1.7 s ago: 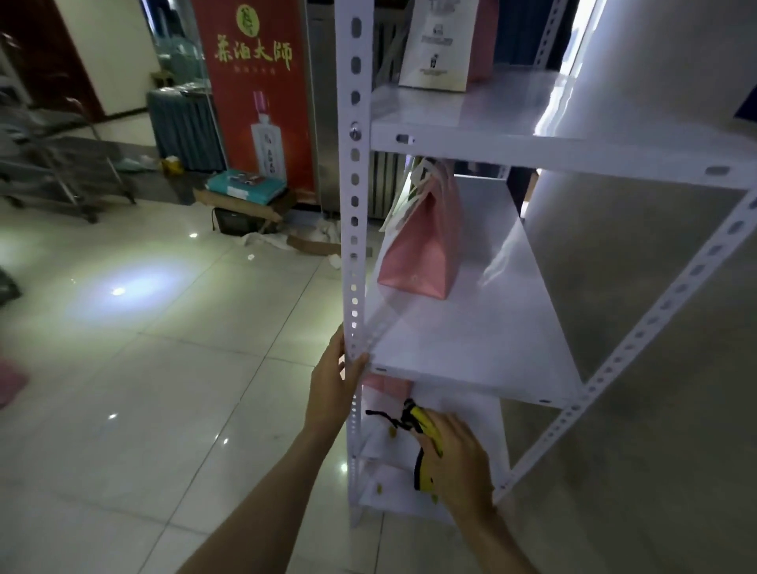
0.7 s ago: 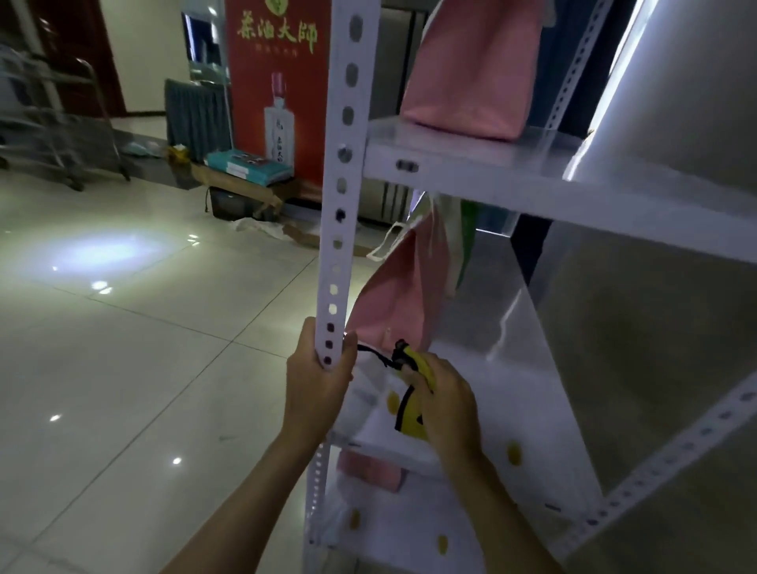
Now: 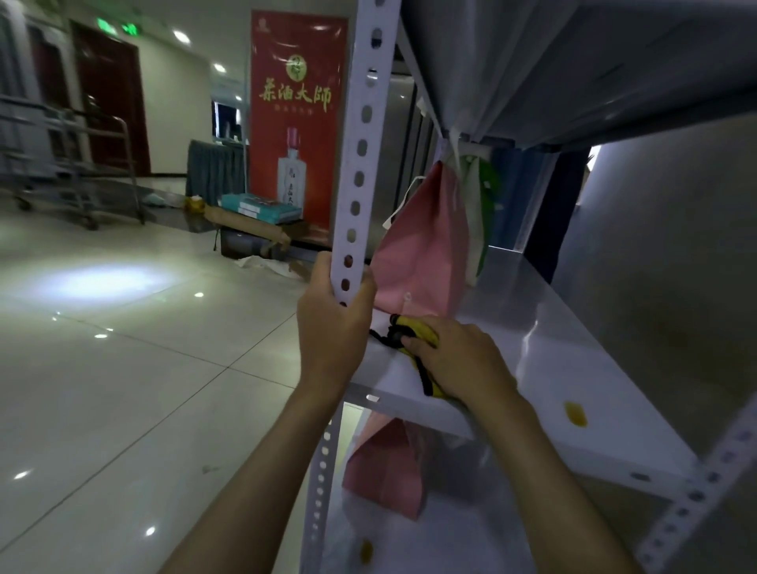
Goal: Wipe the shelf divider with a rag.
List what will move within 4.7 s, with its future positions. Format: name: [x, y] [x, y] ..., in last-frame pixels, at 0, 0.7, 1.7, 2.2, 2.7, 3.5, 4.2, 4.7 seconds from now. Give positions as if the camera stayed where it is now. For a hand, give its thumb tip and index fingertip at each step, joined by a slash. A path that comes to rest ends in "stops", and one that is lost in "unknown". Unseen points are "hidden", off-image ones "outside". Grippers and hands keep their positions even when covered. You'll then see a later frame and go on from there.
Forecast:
yellow rag with black trim: [423, 353] [408, 386] [449, 409] [580, 383] [526, 377] [392, 364] [541, 382] [576, 391]
left hand: [370, 271]/[357, 280] [367, 270]/[359, 274] [366, 285]/[358, 285] stops
right hand: [406, 331]/[404, 329] [397, 357]/[406, 368] [439, 382]/[421, 362] [579, 356]/[580, 376] [509, 351]/[514, 355] [377, 332]/[375, 340] [536, 373]/[540, 374] [576, 380]/[582, 391]

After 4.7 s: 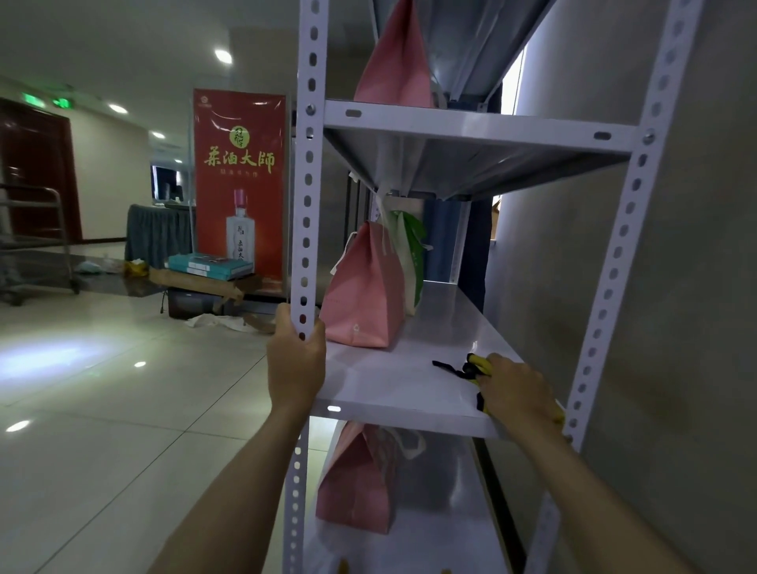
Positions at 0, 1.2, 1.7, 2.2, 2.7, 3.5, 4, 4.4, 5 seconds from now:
yellow rag with black trim: [488, 382] [360, 411] [397, 558] outside outside outside outside outside outside
left hand: [317, 319]/[309, 317] [316, 329]/[307, 331] [313, 433]/[298, 402] [308, 481]/[300, 484] [308, 483]/[300, 479] [307, 485]/[300, 483] [306, 486]/[300, 486] [309, 486]/[294, 478] [307, 484]/[297, 480]
right hand: [487, 374]/[493, 382] [354, 391]/[340, 381] [391, 529]/[367, 493] [368, 563]/[355, 552] outside/[333, 568] outside outside [344, 568]/[337, 562] outside/[392, 569]

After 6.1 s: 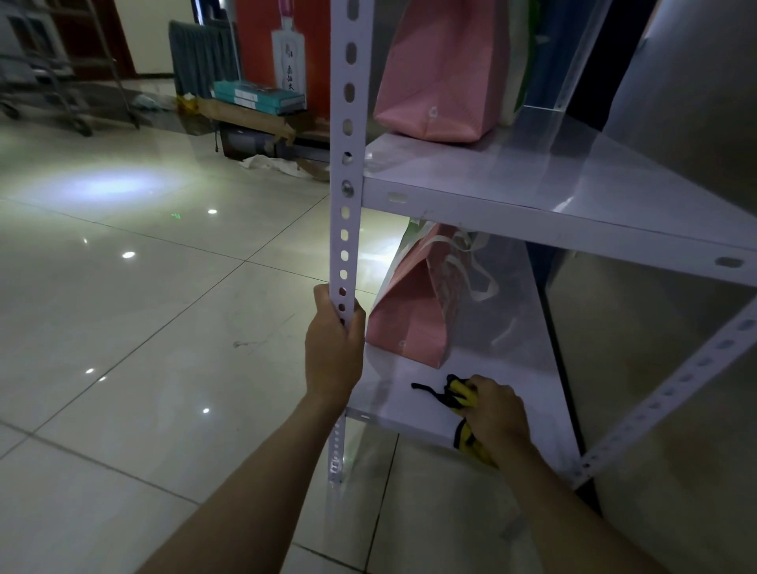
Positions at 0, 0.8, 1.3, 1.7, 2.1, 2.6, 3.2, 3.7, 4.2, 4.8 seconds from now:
yellow rag with black trim: [471, 418] [407, 405] [514, 429] [484, 426] [394, 404] [382, 425] [479, 512] outside [226, 559] [51, 260]
left hand: [354, 304]/[341, 299] [358, 305]/[343, 298] [352, 301]/[342, 300] [354, 304]/[342, 300] [359, 305]/[344, 299] [359, 306]/[345, 296] [398, 398]/[387, 414] [383, 471]/[376, 425] [246, 469]/[185, 378] [165, 331]/[153, 295]
right hand: [477, 410]/[469, 404] [406, 396]/[398, 379] [530, 417]/[517, 403] [486, 412]/[485, 400] [413, 388]/[404, 376] [386, 400]/[371, 388] [458, 438]/[431, 405] [459, 550]/[411, 448] [306, 445]/[311, 414] [194, 365]/[216, 318]

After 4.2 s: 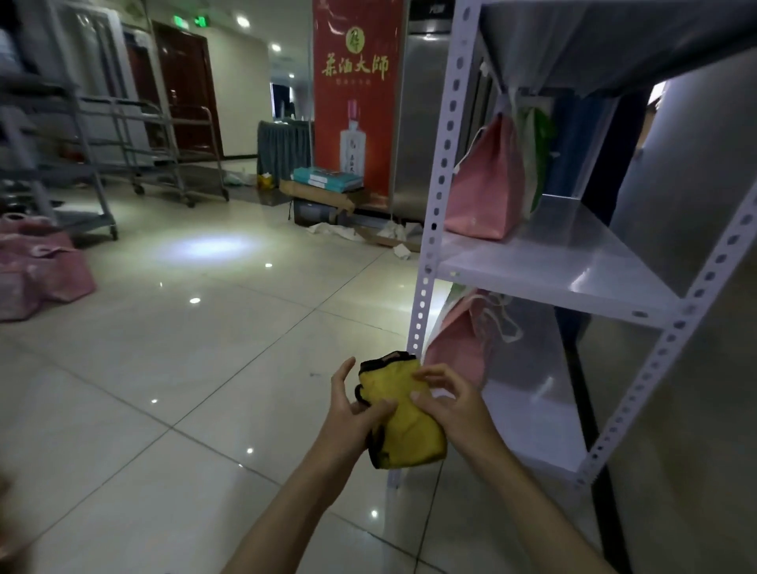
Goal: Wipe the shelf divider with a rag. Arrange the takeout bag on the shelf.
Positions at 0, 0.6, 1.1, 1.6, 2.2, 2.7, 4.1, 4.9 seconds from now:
yellow rag with black trim: [400, 412] [344, 350] outside outside outside outside outside outside
left hand: [392, 396]/[359, 357] [340, 338]/[331, 321] outside outside outside outside outside outside
right hand: [414, 394]/[415, 380] [351, 357]/[358, 335] outside outside outside outside outside outside

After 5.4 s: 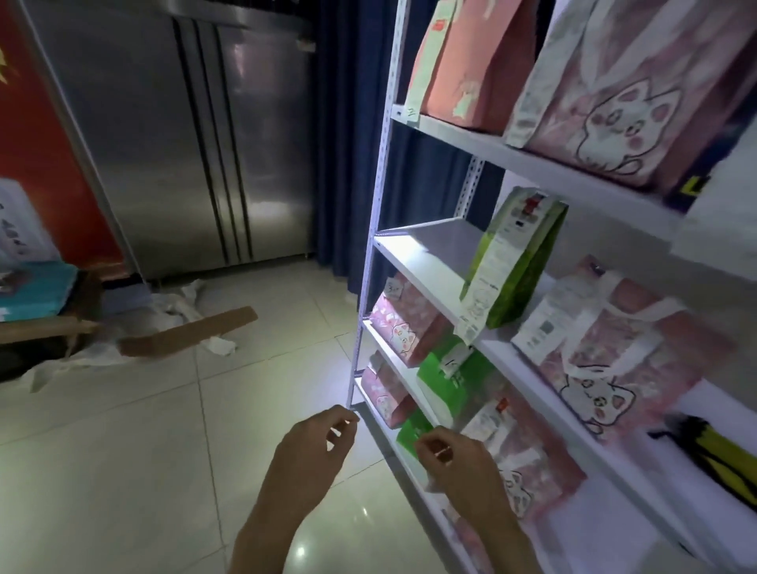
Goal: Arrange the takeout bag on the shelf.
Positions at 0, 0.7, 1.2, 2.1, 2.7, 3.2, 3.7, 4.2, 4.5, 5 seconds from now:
light green bag with long receipt: [511, 263] [511, 263] [511, 263] [511, 263] [510, 271] [508, 273] [466, 238] [434, 212] [445, 221] [437, 228]
left hand: [350, 424]/[358, 427] [381, 338]/[387, 337] [429, 305]/[436, 304] [470, 246]/[467, 243] [491, 254]/[490, 257] [487, 258]/[488, 258] [448, 224]/[445, 228] [416, 201]/[414, 206] [427, 209]/[420, 213] [418, 217]/[415, 221]
right hand: [417, 447]/[416, 447] [415, 365]/[413, 367] [467, 341]/[464, 347] [503, 291]/[512, 293] [519, 295]/[516, 292] [515, 300]/[509, 297] [471, 258]/[466, 261] [438, 230]/[434, 232] [451, 240]/[447, 242] [439, 250]/[434, 249]

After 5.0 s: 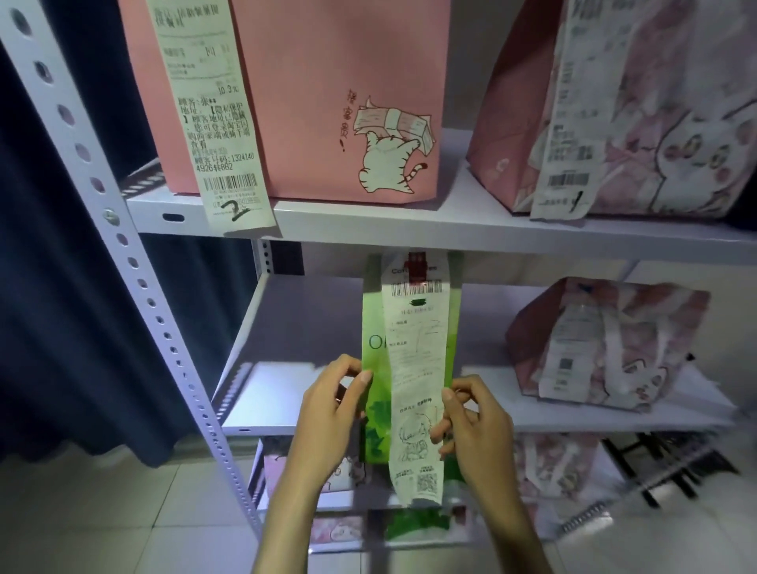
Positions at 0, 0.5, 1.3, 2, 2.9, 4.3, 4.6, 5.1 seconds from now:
light green bag with long receipt: [412, 365] [488, 560] outside [419, 569] outside outside outside outside
green and white bag tagged 14: [445, 459] [445, 459] [445, 459] [445, 459] [448, 493] [505, 373] [492, 343] [476, 331]
left hand: [368, 371]/[372, 383] [446, 567]/[445, 570] outside [403, 561]/[397, 552] outside/[353, 573] outside/[336, 570] [354, 566]/[341, 546] outside/[347, 555]
right hand: [445, 392]/[441, 399] [528, 573]/outside outside [492, 488]/[493, 480] [484, 485]/[476, 478] [583, 353]/[565, 360] [545, 332]/[533, 339] [526, 323]/[516, 327]

